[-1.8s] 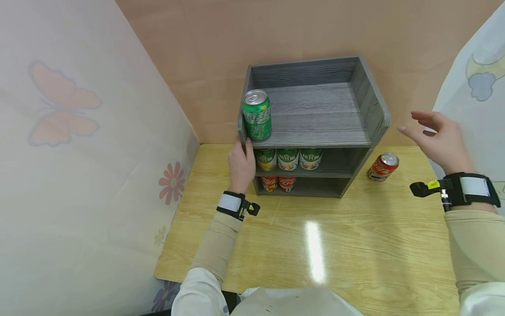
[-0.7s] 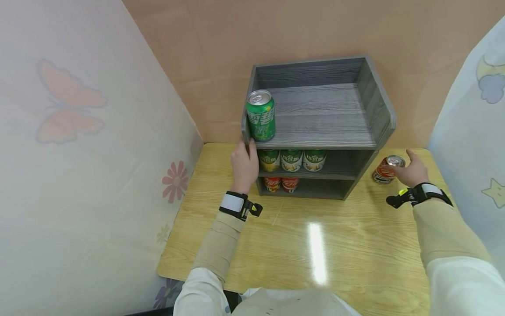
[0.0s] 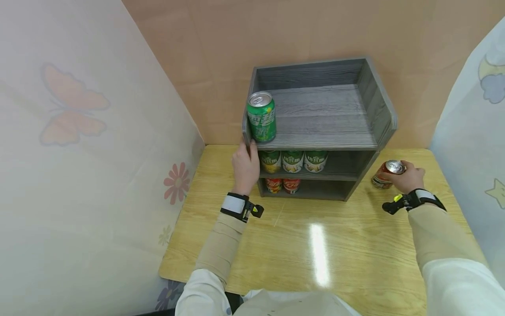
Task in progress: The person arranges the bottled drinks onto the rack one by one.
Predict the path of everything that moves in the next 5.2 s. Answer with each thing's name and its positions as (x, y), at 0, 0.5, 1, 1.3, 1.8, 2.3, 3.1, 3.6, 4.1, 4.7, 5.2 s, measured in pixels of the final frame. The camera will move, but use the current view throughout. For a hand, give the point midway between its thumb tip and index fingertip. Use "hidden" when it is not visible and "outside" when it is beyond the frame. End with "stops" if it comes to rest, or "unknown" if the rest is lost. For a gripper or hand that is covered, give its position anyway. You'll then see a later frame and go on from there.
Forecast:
red cola can: (387, 174) (383, 177) (377, 185) (376, 188) (375, 192) (377, 195) (381, 199) (374, 198) (368, 201) (348, 202) (333, 199)
right hand: (401, 167) (397, 171) (383, 179) (384, 183) (382, 191) (385, 194) (390, 199) (384, 199) (377, 203) (356, 205) (343, 204)

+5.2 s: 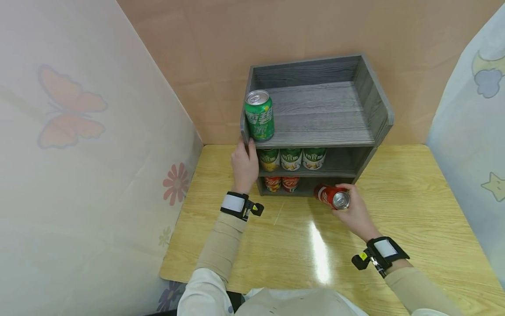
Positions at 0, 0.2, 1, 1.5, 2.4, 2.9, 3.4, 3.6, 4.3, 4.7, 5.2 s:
red cola can: (332, 196) (328, 193) (319, 186) (317, 184) (311, 183) stops
right hand: (342, 201) (337, 197) (327, 187) (323, 185) (317, 179) (316, 176) (315, 175) (315, 175) (316, 175) (317, 176) (328, 184)

